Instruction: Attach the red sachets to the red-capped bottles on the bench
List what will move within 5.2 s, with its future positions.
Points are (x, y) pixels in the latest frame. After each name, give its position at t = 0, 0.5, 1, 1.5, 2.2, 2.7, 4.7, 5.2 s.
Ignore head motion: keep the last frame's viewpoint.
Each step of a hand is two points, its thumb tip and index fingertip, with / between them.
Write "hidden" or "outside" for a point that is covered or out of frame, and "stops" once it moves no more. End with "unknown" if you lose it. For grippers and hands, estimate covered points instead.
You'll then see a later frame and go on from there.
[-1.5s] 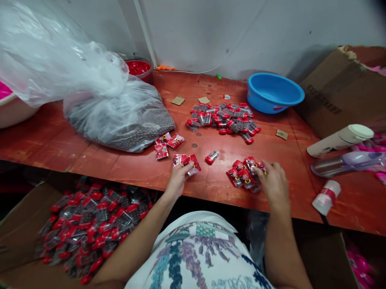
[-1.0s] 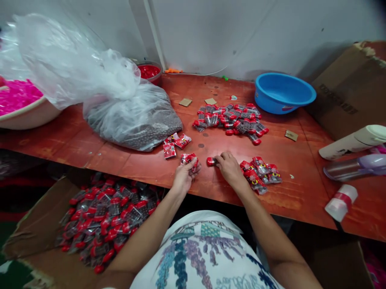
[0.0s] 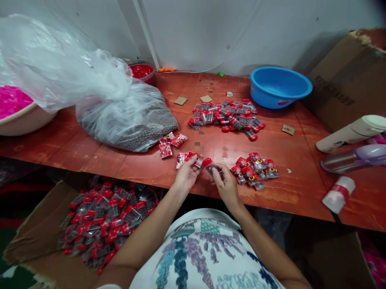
red printed sachet: (194, 160) (196, 158) (198, 156) (198, 158) (201, 159) (206, 161) hidden hidden
bunch of sleeved red bottles: (254, 170) (254, 170) (254, 170) (254, 170) (254, 170) (254, 170) (313, 224) (287, 236)
left hand: (197, 157)/(197, 156) (202, 156)/(200, 155) (205, 156)/(203, 154) (208, 161)/(205, 156) (212, 166)/(204, 151) (214, 168)/(208, 152) unknown
right hand: (215, 171)/(213, 167) (213, 170)/(209, 168) (215, 171)/(211, 168) (218, 170)/(213, 167) (218, 172)/(214, 166) (220, 168)/(220, 166) (297, 236)/(297, 209) (280, 236)/(281, 230)

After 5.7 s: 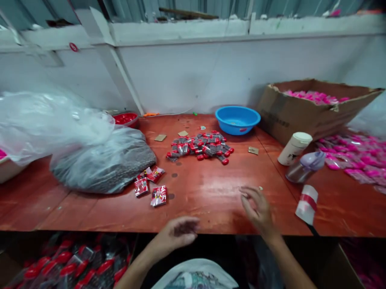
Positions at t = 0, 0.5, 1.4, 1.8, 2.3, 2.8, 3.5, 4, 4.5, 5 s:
red-capped bottle: hidden hidden (179, 203) (182, 202) (185, 194) (186, 193) (183, 200) (181, 200) (178, 201) (176, 202)
red printed sachet: hidden hidden hidden (151, 195) (141, 192) (154, 193) (157, 194) (162, 192) (162, 190) (162, 195)
left hand: (192, 240)/(198, 224) (141, 206)/(143, 204) (154, 197)/(150, 191) (156, 195)/(158, 191) (152, 193)/(153, 192) (167, 194)/(165, 197) (169, 192)/(168, 192) (172, 191)/(170, 192) (172, 194)/(170, 194) (177, 203)/(175, 191)
right hand: (244, 201)/(240, 193) (200, 162)/(203, 153) (185, 207)/(181, 200) (187, 205)/(184, 200) (187, 198)/(186, 194) (182, 200)/(185, 193) (183, 204)/(184, 194) unknown

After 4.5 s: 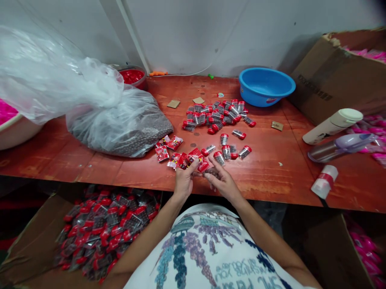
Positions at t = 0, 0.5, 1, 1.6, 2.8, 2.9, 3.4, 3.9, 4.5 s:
red-capped bottle: (208, 169) (207, 171) (209, 169) (209, 168) (260, 163) stops
red printed sachet: (194, 159) (194, 163) (197, 162) (200, 164) (258, 162) stops
red-capped bottle: (219, 158) (219, 158) (219, 158) (219, 158) (219, 158) (219, 158) (209, 168) stops
left hand: (201, 162)/(197, 162) (207, 172)/(201, 160) (205, 169)/(200, 167) (209, 173)/(206, 168) (202, 169)/(200, 163) (197, 167)/(195, 163) (192, 162)/(191, 162) (194, 160)/(192, 160) (194, 160)/(193, 159)
right hand: (207, 175)/(207, 160) (206, 178)/(208, 174) (208, 179)/(210, 162) (211, 178)/(211, 163) (206, 170)/(205, 160) (211, 166)/(209, 158) (208, 175)/(208, 162) stops

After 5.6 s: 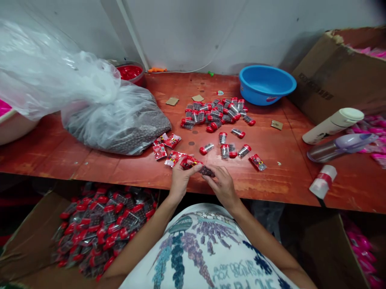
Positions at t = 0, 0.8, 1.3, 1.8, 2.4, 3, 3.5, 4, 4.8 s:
red-capped bottle: (204, 169) (206, 170) (253, 168) stops
red printed sachet: (191, 163) (199, 167) (250, 166) stops
red-capped bottle: (207, 149) (207, 149) (207, 149) (205, 151) (211, 169) (212, 169) (212, 172) (210, 172) (209, 170)
red printed sachet: hidden hidden hidden (178, 161) (192, 161) (195, 162) stops
left hand: (200, 166)/(194, 155) (205, 170)/(197, 157) (172, 161)/(169, 156) (180, 166)/(176, 162) (194, 162)/(194, 161) (200, 163)/(198, 162) (204, 167)/(199, 162) (204, 169)/(200, 156) (207, 167)/(197, 152)
right hand: (205, 177)/(204, 166) (206, 179)/(206, 166) (253, 171)/(256, 164) (207, 152)/(201, 150) (211, 175)/(211, 164) (211, 175)/(210, 163) (211, 177)/(208, 166) (213, 175)/(212, 171) (211, 175)/(210, 169)

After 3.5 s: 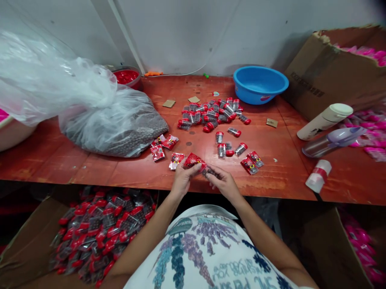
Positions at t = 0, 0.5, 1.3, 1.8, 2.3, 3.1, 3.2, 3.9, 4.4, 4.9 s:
red-capped bottle: (209, 170) (207, 170) (206, 168) (207, 167) (207, 168) (206, 170) (206, 170) (239, 165) stops
red printed sachet: (193, 162) (194, 162) (194, 162) (197, 160) (197, 163) (200, 167) (201, 167) (237, 164) stops
red-capped bottle: (221, 150) (221, 150) (221, 150) (221, 150) (221, 150) (221, 150) (221, 150) (221, 150) (205, 156) (207, 166)
left hand: (201, 165)/(196, 161) (201, 167)/(197, 155) (204, 166)/(194, 151) (205, 167)/(198, 161) (207, 170)/(201, 159) (210, 174)/(202, 160) (210, 175)/(204, 161) (176, 160)/(173, 156) (171, 162)/(169, 164) (168, 158)/(168, 157)
right hand: (208, 176)/(205, 165) (210, 173)/(209, 170) (208, 173)/(207, 168) (210, 172)/(213, 166) (209, 173)/(212, 169) (208, 178)/(208, 167) (209, 178)/(209, 168) (245, 163)/(244, 158) (206, 159)/(206, 155) (206, 171)/(208, 163)

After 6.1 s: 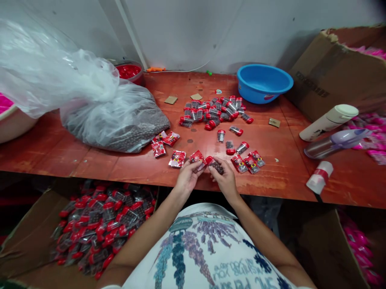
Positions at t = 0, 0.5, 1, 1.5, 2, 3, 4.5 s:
red-capped bottle: (215, 165) (214, 168) (216, 164) (216, 166) (217, 168) (214, 167) (208, 173)
left hand: (202, 162)/(197, 159) (202, 159)/(198, 158) (205, 159)/(200, 158) (207, 159)/(200, 154) (208, 162)/(202, 156) (213, 166)/(206, 156) (204, 167)/(198, 155)
right hand: (212, 168)/(213, 159) (211, 172)/(212, 163) (212, 168)/(215, 162) (212, 170)/(215, 163) (211, 172)/(213, 163) (211, 171)/(214, 167) (210, 178)/(210, 172)

